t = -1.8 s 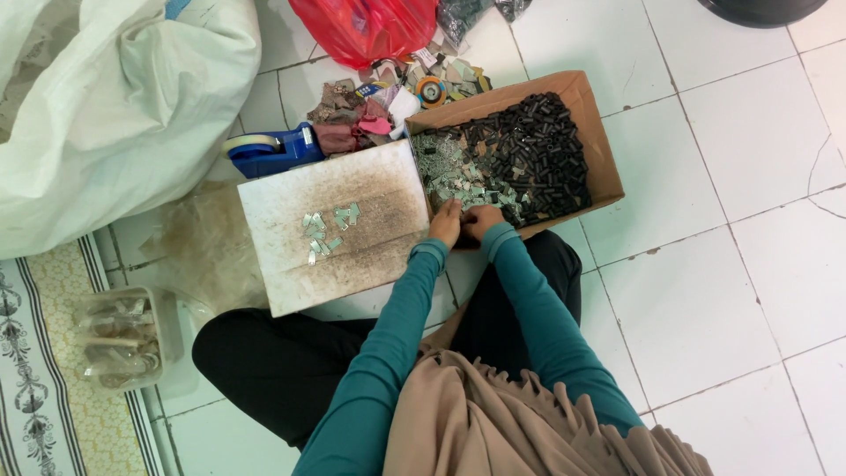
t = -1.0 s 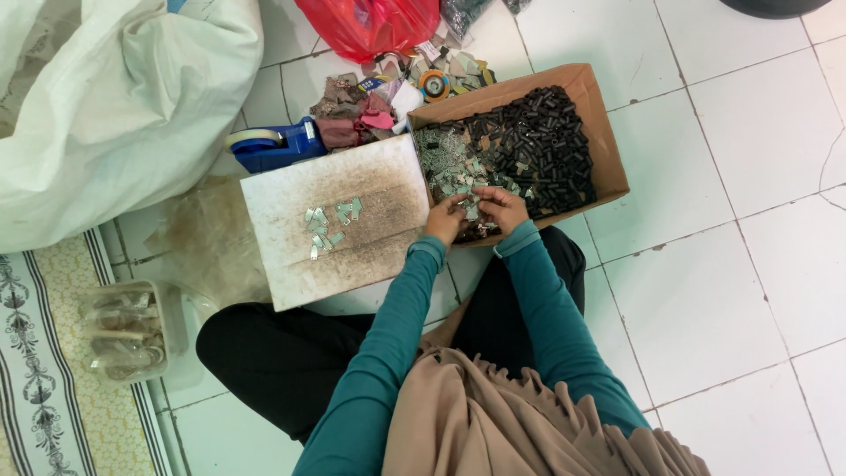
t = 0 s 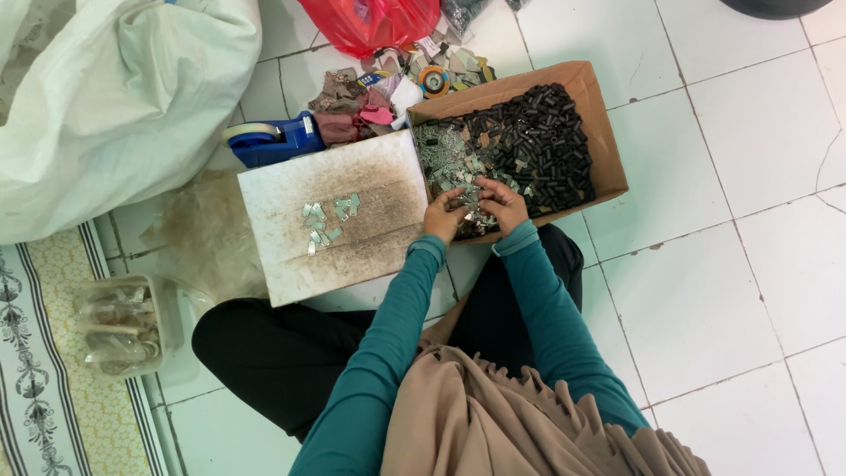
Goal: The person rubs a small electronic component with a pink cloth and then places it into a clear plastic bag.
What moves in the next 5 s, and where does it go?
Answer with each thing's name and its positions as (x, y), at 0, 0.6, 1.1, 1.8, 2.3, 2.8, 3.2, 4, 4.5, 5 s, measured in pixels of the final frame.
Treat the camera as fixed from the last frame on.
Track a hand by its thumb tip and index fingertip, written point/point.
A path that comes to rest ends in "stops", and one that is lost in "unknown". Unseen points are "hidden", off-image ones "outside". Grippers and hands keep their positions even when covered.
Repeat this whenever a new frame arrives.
clear plastic bag: hidden hidden hidden hidden hidden hidden hidden (215, 247) (201, 283) (217, 300)
handful of small silvery metal pieces: (469, 200) (469, 198) (465, 204) (444, 231) (373, 236) (362, 238) (352, 232) stops
left hand: (467, 208)/(461, 188) (469, 206)/(462, 188) (463, 212)/(462, 191) (442, 228)/(439, 212) (370, 236)/(367, 221) (343, 249)/(349, 233) (253, 279)/(257, 259) (197, 285)/(192, 272) (171, 296)/(155, 291) (168, 320)/(159, 319)
right hand: (478, 202)/(478, 179) (475, 204)/(477, 182) (474, 203)/(474, 183) (442, 215)/(445, 205) (375, 228)/(375, 219) (376, 227)/(370, 214) (286, 247)/(268, 242) (256, 286)/(254, 283) (266, 295)/(260, 284) (273, 312)/(272, 308)

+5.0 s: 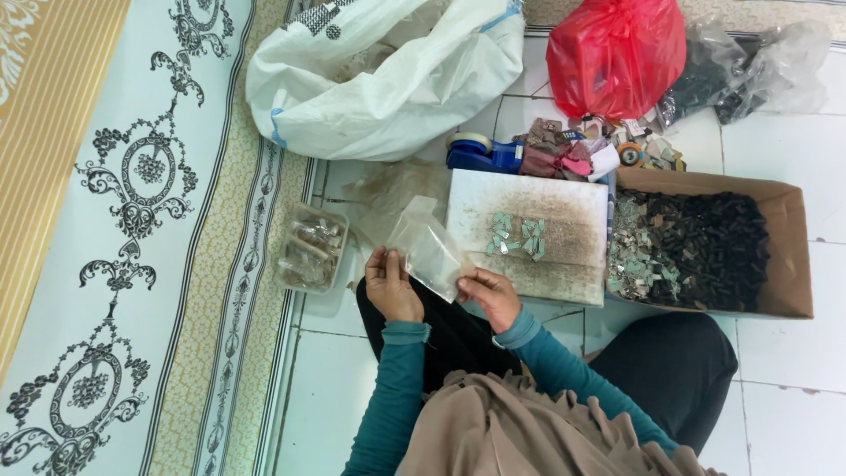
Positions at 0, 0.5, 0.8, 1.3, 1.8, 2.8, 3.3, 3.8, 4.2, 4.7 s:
clear plastic bag: (428, 251) (455, 264) (455, 264) (478, 274) (470, 260) (458, 261) (468, 266) (494, 266) (479, 257) (460, 251)
left hand: (393, 251)/(384, 247) (467, 277)/(462, 271) (475, 283)/(468, 287) (457, 286)/(457, 276) (460, 268)/(470, 268) (447, 252)/(458, 231) (450, 267)/(462, 235) (482, 259)/(493, 233) (463, 247)/(473, 217) (435, 261)/(451, 224)
right hand: (462, 281)/(458, 278) (469, 289)/(471, 292) (471, 300)/(479, 301) (505, 280)/(509, 289) (514, 249)/(519, 244) (504, 246)/(504, 238) (502, 254)/(510, 243) (511, 259)/(516, 253) (518, 237)/(518, 231) (496, 245)/(504, 246)

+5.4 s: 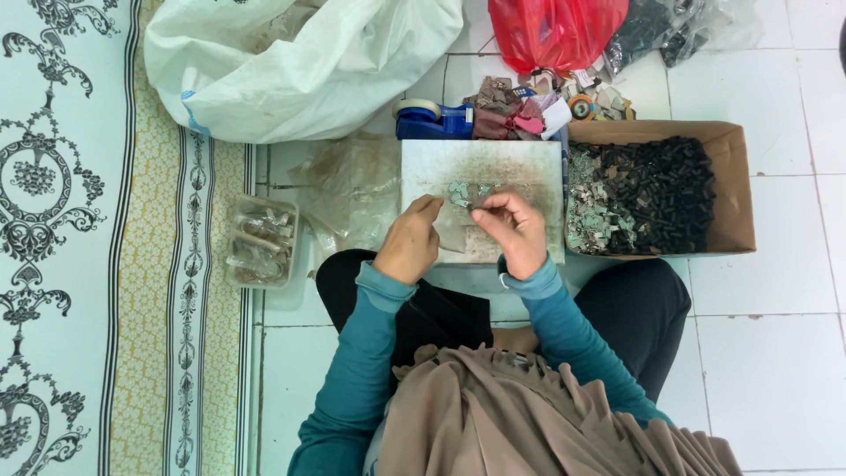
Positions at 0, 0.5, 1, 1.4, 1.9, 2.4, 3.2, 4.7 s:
clear plastic bag: (451, 230) (421, 235) (429, 241) (431, 240) (424, 224) (413, 218) (407, 213) (424, 232)
left hand: (432, 223)/(444, 197) (398, 238)/(408, 197) (411, 240)/(416, 207) (417, 230)/(421, 207) (409, 226)/(413, 196) (389, 225)/(395, 183) (385, 213)/(388, 180) (404, 235)/(409, 193)
right hand: (469, 213)/(478, 204) (481, 192)/(483, 185) (460, 204)/(465, 205) (468, 197)/(472, 193) (468, 203)/(466, 194) (504, 199)/(503, 188) (460, 194)/(465, 184) (461, 197)/(466, 196)

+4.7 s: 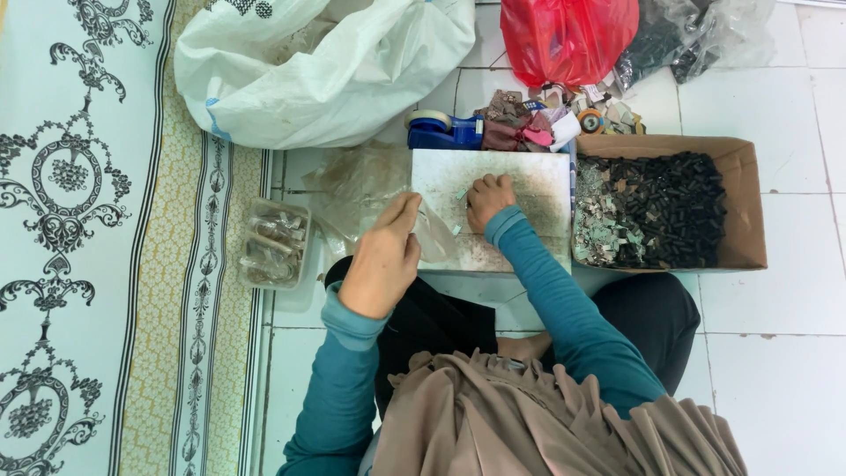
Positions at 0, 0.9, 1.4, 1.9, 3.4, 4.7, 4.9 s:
clear plastic bag: (434, 233) (432, 234) (438, 241) (435, 238) (456, 226) (474, 228) (481, 224)
left hand: (414, 235)/(420, 194) (411, 242)/(422, 196) (421, 239)/(428, 209) (423, 234)/(429, 206) (438, 223)/(442, 186) (460, 234)/(467, 193) (462, 233)/(470, 189)
right hand: (472, 204)/(477, 203) (465, 206)/(462, 199) (457, 222)/(462, 218) (461, 196)/(462, 191) (510, 233)/(514, 210) (532, 202)/(529, 198) (537, 202)/(530, 197)

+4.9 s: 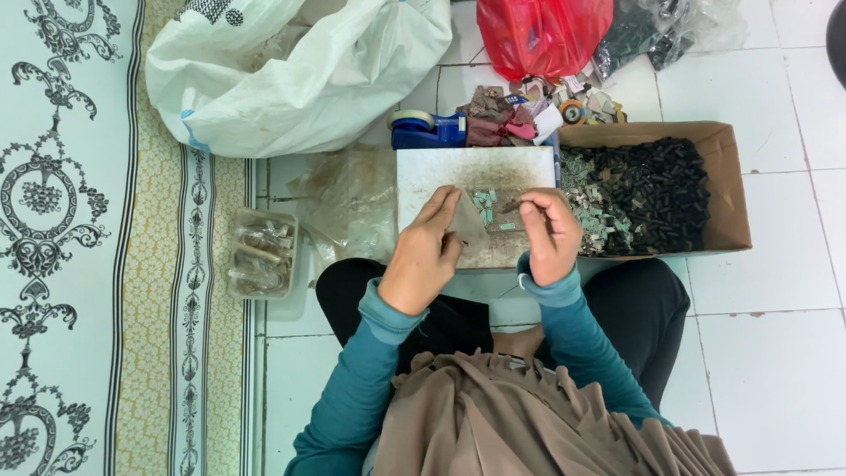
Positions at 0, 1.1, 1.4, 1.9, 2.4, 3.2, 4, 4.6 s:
clear plastic bag: (469, 225) (459, 216) (456, 218) (468, 222) (450, 220) (464, 229) (463, 233) (452, 206)
left hand: (451, 235)/(456, 190) (440, 221)/(446, 188) (436, 224)/(442, 189) (444, 230)/(453, 189) (431, 226)/(435, 192) (442, 239)/(452, 200) (449, 226)/(453, 192) (428, 218)/(435, 175)
right hand: (524, 199)/(517, 194) (506, 226)/(511, 222) (504, 229)/(510, 223) (489, 218)/(494, 203) (502, 220)/(508, 213) (497, 238)/(502, 231) (466, 218)/(473, 206) (501, 179)/(506, 173)

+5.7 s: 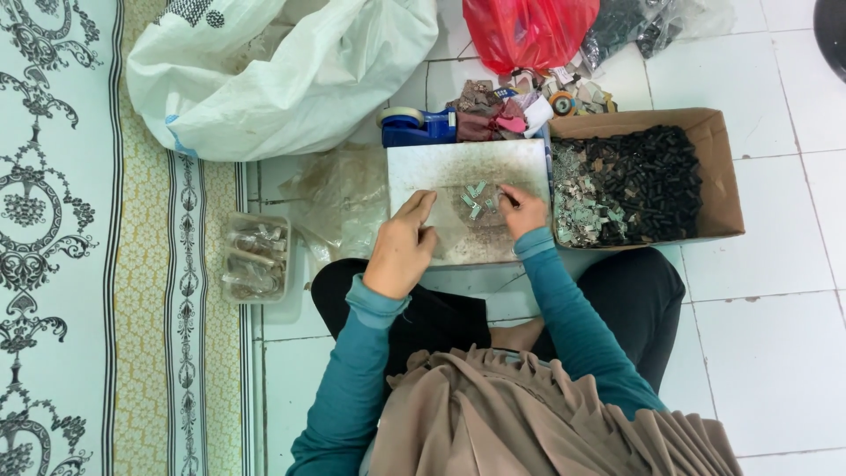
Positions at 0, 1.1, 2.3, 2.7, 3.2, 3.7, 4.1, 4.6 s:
clear plastic bag: (448, 225) (416, 214) (438, 221) (448, 227) (453, 216) (437, 217) stops
left hand: (431, 228)/(434, 192) (404, 221)/(402, 185) (419, 216)/(420, 180) (431, 216)/(432, 180) (432, 230)/(438, 183) (418, 224)/(420, 182) stops
right hand: (498, 200)/(497, 187) (468, 200)/(473, 183) (496, 188)/(497, 186) (450, 201)/(445, 191) (491, 170)/(484, 161) (475, 187)/(478, 182) (492, 216)/(489, 202) (493, 212)/(489, 200)

